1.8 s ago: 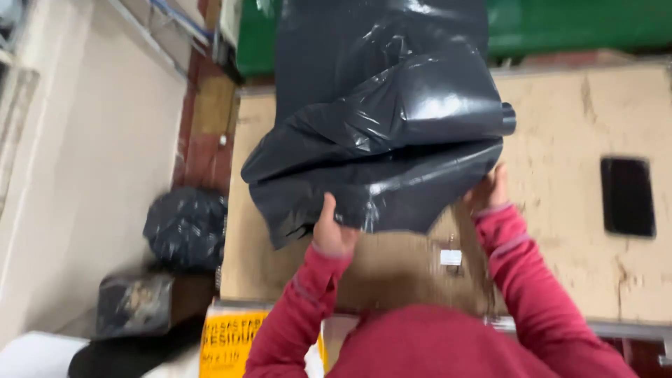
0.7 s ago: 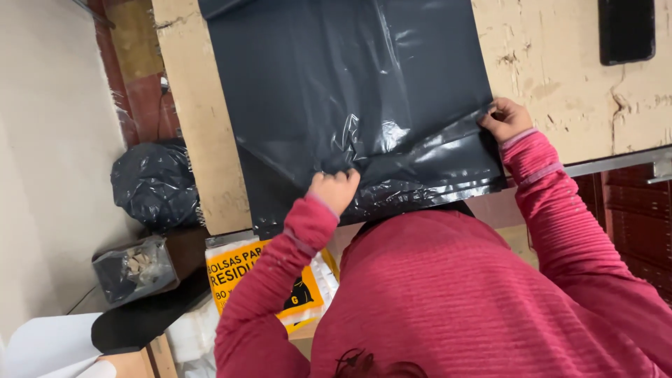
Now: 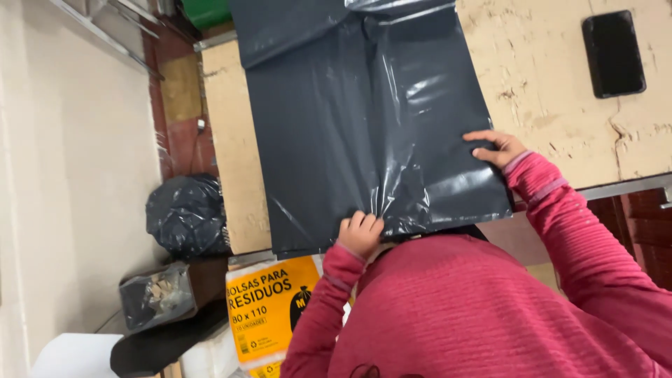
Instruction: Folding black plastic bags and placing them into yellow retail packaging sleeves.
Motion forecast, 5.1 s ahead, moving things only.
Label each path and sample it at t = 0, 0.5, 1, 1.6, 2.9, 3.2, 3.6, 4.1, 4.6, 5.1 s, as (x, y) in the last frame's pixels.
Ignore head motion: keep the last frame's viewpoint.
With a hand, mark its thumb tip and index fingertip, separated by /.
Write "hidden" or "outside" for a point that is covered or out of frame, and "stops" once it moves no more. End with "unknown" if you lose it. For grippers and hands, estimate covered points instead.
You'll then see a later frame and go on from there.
black plastic bag: (368, 100) (389, 111) (459, 166) (386, 50) (395, 94) (397, 91) (399, 95) (402, 135) (406, 129) (402, 89)
left hand: (394, 232)/(380, 227) (263, 280)/(264, 258) (226, 315)/(223, 281) (274, 141)/(259, 161) (385, 63)/(372, 38) (364, 44)/(364, 39) (291, 48)/(309, 47) (265, 105)/(262, 96) (281, 81)/(277, 60) (267, 117)/(271, 112)
right hand: (473, 150)/(466, 132) (519, 155)/(492, 140) (663, 197)/(637, 184) (495, 67)/(498, 66) outside outside outside (493, 42)/(475, 39) (467, 26)/(457, 3) (513, 47)/(517, 46)

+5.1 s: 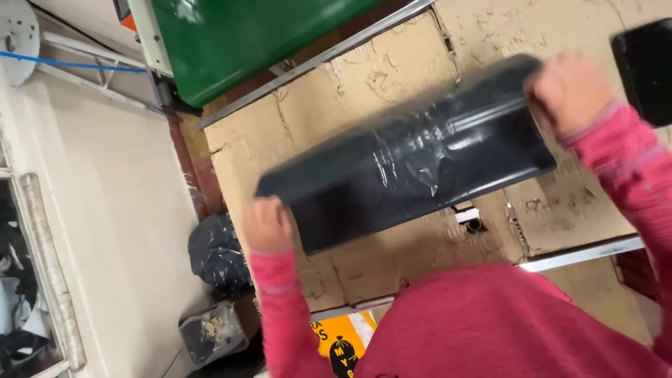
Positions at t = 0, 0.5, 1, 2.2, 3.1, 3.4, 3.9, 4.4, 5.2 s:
black plastic bag: (407, 160) (416, 168) (413, 178) (426, 188) (468, 189) (407, 183) (405, 180) (407, 180) (452, 194)
yellow printed packaging sleeve: (338, 344) (338, 344) (338, 344) (338, 344) (338, 344) (338, 344) (317, 355) (318, 362) (238, 264)
left hand: (275, 207)/(278, 204) (386, 216)/(376, 195) (381, 176)/(357, 154) (367, 188)/(379, 198) (433, 182)/(422, 172) (322, 304)/(317, 294) (361, 335)/(351, 333) (343, 345)/(346, 346) (279, 225)/(267, 219)
right hand: (527, 91)/(532, 91) (428, 213)/(429, 181) (404, 166)/(419, 123) (442, 229)/(446, 240) (509, 156)/(519, 101) (454, 169)/(476, 156) (443, 167)/(439, 151) (444, 170)/(440, 155) (506, 187)/(500, 173)

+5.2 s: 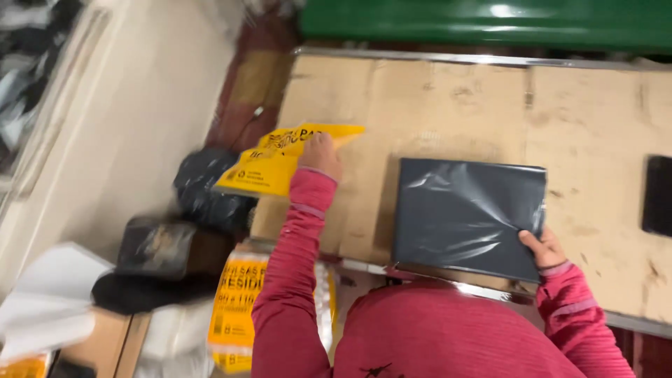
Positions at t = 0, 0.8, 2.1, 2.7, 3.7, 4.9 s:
black plastic bag: (470, 218) (472, 198) (453, 219) hidden hidden hidden
yellow printed packaging sleeve: (281, 160) (394, 113) (462, 163) (478, 177) hidden hidden
left hand: (331, 151)/(324, 142) (381, 183)/(374, 165) (403, 213)/(416, 196) (469, 262)/(476, 268) (594, 313)/(601, 312) (432, 187)/(435, 184)
right hand: (521, 230)/(519, 219) (498, 220)/(508, 216) (511, 209)/(504, 209) (473, 221)/(462, 233) unknown

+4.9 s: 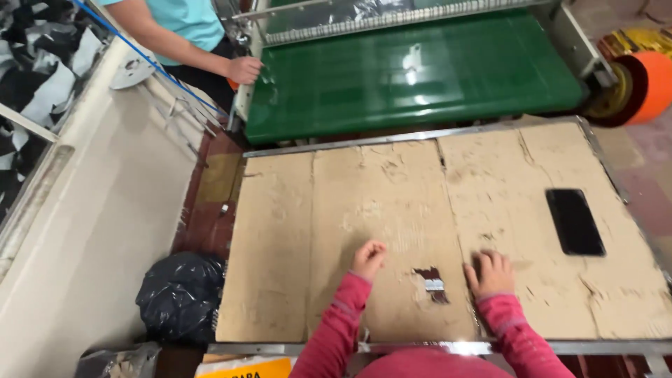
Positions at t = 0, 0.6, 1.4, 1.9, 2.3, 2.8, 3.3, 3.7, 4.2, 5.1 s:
black plastic bag: hidden (351, 86) (356, 217) (382, 201) (379, 195) (391, 233) (386, 239) (380, 220) (391, 226) (400, 255)
left hand: (384, 251)/(386, 248) (331, 148)/(338, 145) unknown
right hand: (464, 264)/(474, 253) (472, 270)/(476, 257) (476, 260)/(468, 243) (479, 199)/(477, 203) (475, 244)/(483, 245) (488, 288)/(496, 288) (420, 225)/(420, 212) (428, 159)/(454, 147) (451, 168)/(452, 161) (450, 178)/(436, 173)

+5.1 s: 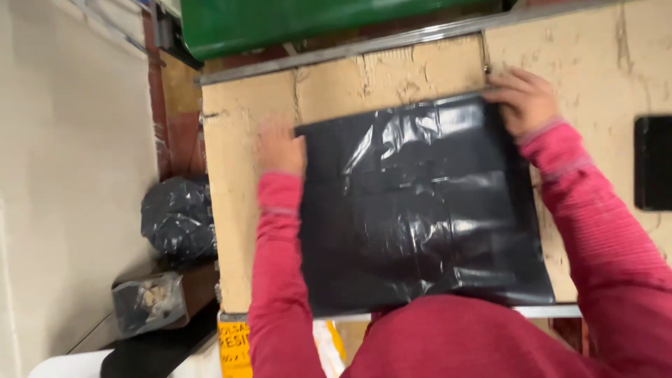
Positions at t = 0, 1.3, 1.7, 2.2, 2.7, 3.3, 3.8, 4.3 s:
black plastic bag: (420, 205) (419, 189) (420, 192) (415, 189) (414, 193) (417, 234) (447, 200) (483, 234)
left hand: (303, 141)/(290, 115) (326, 259)/(324, 252) (376, 226)/(344, 194) (362, 192)/(337, 159) (348, 250)/(346, 245) (393, 257)/(390, 252) (386, 207)/(380, 210) (462, 214)/(455, 201)
right hand: (501, 105)/(480, 98) (511, 239)/(514, 222) (443, 205)/(463, 166) (442, 168)/(466, 127) (370, 254)/(368, 225) (396, 288)/(392, 270) (457, 257)/(460, 256) (531, 227)/(568, 186)

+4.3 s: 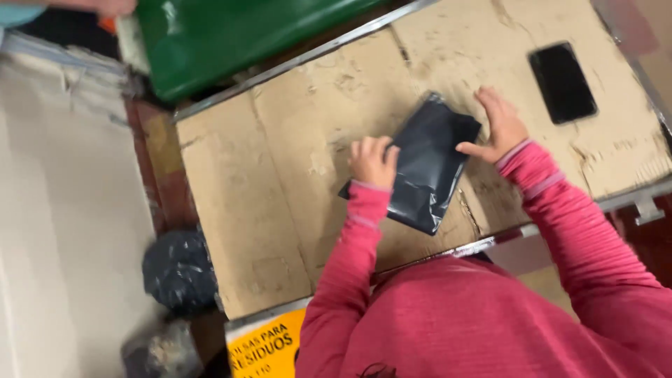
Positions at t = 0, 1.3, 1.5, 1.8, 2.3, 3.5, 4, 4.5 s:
black plastic bag: (420, 166) (381, 186) (384, 185) (388, 192) (403, 198) (388, 168) (380, 153) (348, 189)
yellow printed packaging sleeve: (268, 349) (278, 373) outside outside (153, 376) (278, 130) (275, 118) (283, 116)
left hand: (395, 151)/(387, 143) (300, 362)/(292, 366) outside (215, 377)/outside (210, 321)/(193, 323) (314, 202)/(305, 196) (313, 189)/(306, 186) (295, 197)/(290, 195)
right hand: (459, 150)/(472, 106) (403, 172)/(393, 152) (407, 171)/(401, 159) (417, 179)/(412, 166) (441, 184)/(437, 176) (426, 169)/(429, 166) (424, 158)/(426, 151) (399, 187)/(392, 189)

